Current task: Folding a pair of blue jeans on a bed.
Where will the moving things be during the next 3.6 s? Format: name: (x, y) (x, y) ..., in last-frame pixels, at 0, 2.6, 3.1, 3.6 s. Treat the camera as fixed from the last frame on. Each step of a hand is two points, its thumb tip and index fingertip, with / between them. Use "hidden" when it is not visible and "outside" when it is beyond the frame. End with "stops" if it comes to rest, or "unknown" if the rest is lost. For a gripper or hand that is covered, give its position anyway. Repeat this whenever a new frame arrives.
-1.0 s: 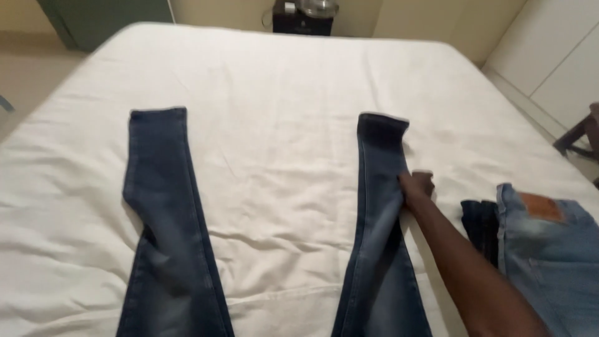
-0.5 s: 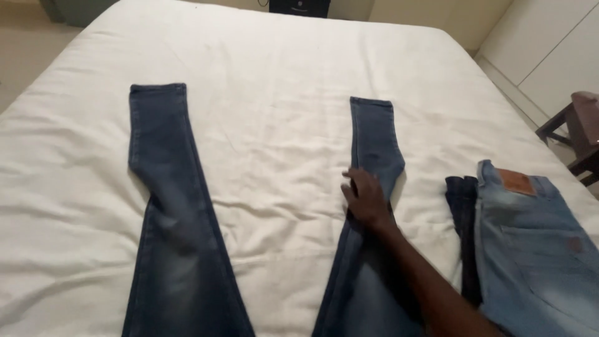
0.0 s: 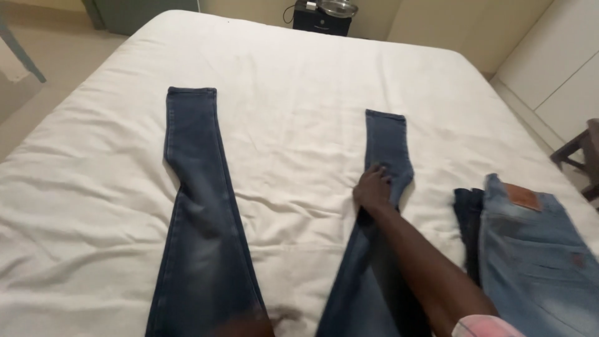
dark blue faded jeans: (365, 290) (160, 205) stops
left hand: (243, 313)/(237, 285) (240, 241)/(232, 241) unknown
right hand: (360, 184)/(379, 164) (184, 131)/(188, 112) (172, 141)/(171, 120) (186, 132)/(195, 115)

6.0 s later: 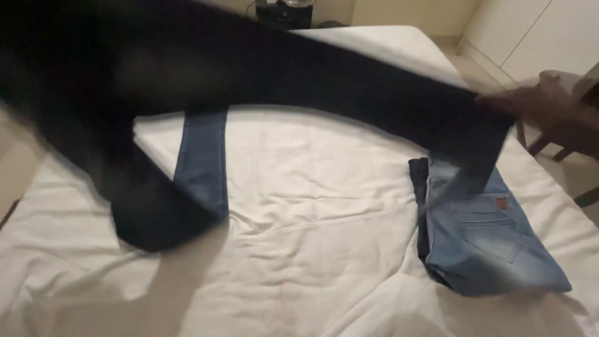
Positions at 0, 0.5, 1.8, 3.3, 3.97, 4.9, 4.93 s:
dark blue faded jeans: (187, 70) (203, 224) (201, 258) (238, 261) (234, 254) (239, 255) (239, 255)
right hand: (479, 158)/(469, 157) (465, 213)/(448, 193) (395, 240)/(401, 214) (457, 210)/(470, 186) (465, 203)/(486, 179) (409, 228)/(412, 201) (414, 226)/(417, 198)

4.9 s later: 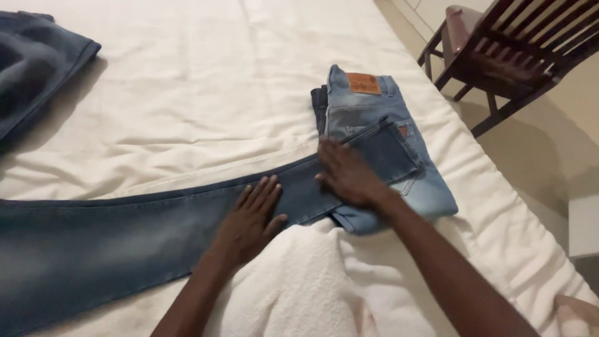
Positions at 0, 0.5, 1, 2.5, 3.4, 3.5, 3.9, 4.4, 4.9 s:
dark blue faded jeans: (112, 248) (112, 248) (112, 248) (11, 210) (69, 195) (58, 194) (72, 207) (96, 207) (121, 219)
left hand: (284, 218)/(275, 185) (205, 229)/(192, 192) outside outside outside outside outside (3, 202)/outside outside/(0, 164)
right hand: (318, 176)/(321, 145) (356, 154)/(369, 138) unknown

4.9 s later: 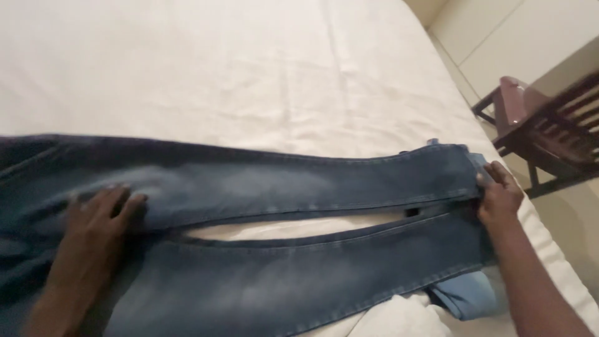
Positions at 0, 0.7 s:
left hand: (125, 237)/(138, 196) (162, 225)/(149, 189)
right hand: (476, 176)/(488, 163) (306, 196)/(314, 166)

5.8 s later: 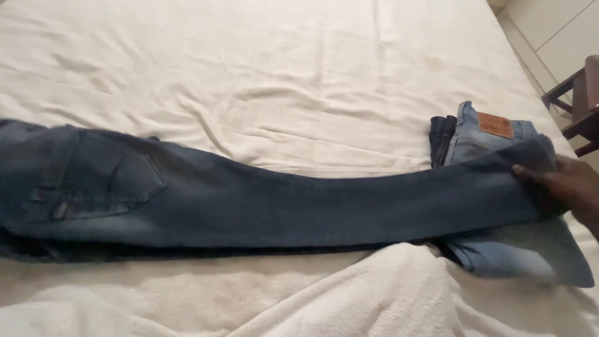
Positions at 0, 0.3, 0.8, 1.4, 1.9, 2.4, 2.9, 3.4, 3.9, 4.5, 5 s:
dark blue faded jeans: (239, 208) (220, 178) (219, 174) (215, 186) (205, 180) (209, 189) stops
left hand: (48, 145)/(44, 113) (94, 158)/(92, 131) (240, 224)/(258, 195) (170, 216)/(181, 196) (42, 215)/(60, 193) (53, 216)/(53, 204) (268, 208)/(257, 172) (271, 204)/(262, 169) (286, 196)/(273, 163) (435, 189)/(422, 157) (329, 183)/(313, 152)
right hand: (514, 171)/(532, 177) (497, 166)/(515, 185) (395, 236)/(387, 211) (326, 235)/(322, 213) (354, 215)/(338, 184) (341, 240)/(339, 200) (302, 234)/(310, 193) (437, 200)/(443, 171) (462, 190)/(491, 163) (460, 185)/(490, 159) (460, 190)/(489, 164)

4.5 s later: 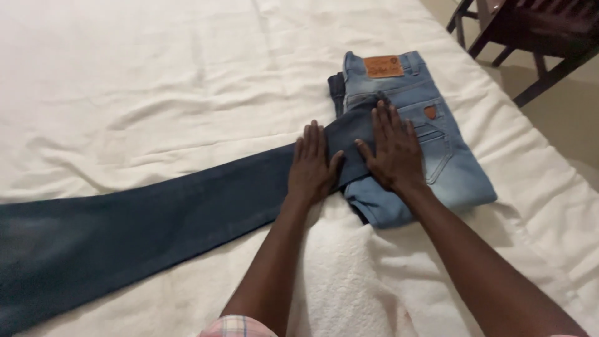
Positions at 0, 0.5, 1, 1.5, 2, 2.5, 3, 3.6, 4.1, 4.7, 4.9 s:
dark blue faded jeans: (122, 239) (122, 239) (122, 239) (122, 239) (122, 239) (126, 236) (114, 228) (120, 236) (126, 241) (85, 247) (71, 248)
left hand: (341, 153)/(321, 125) (236, 186)/(211, 160) (123, 219)/(92, 198) (261, 203)/(246, 174) (272, 195)/(254, 166) (271, 195)/(253, 166) (127, 152)/(177, 146) (142, 205)/(139, 189) (164, 207)/(145, 192) (83, 238)/(46, 206) (74, 241)/(48, 215)
right hand: (358, 143)/(376, 107) (357, 148)/(375, 112) (358, 149)/(375, 114) (359, 148)/(377, 113) (370, 139)/(399, 115) (409, 171)/(393, 138) (187, 189)/(178, 157) (190, 249)/(173, 197) (194, 237)/(162, 197) (225, 211)/(188, 181) (244, 213)/(230, 171)

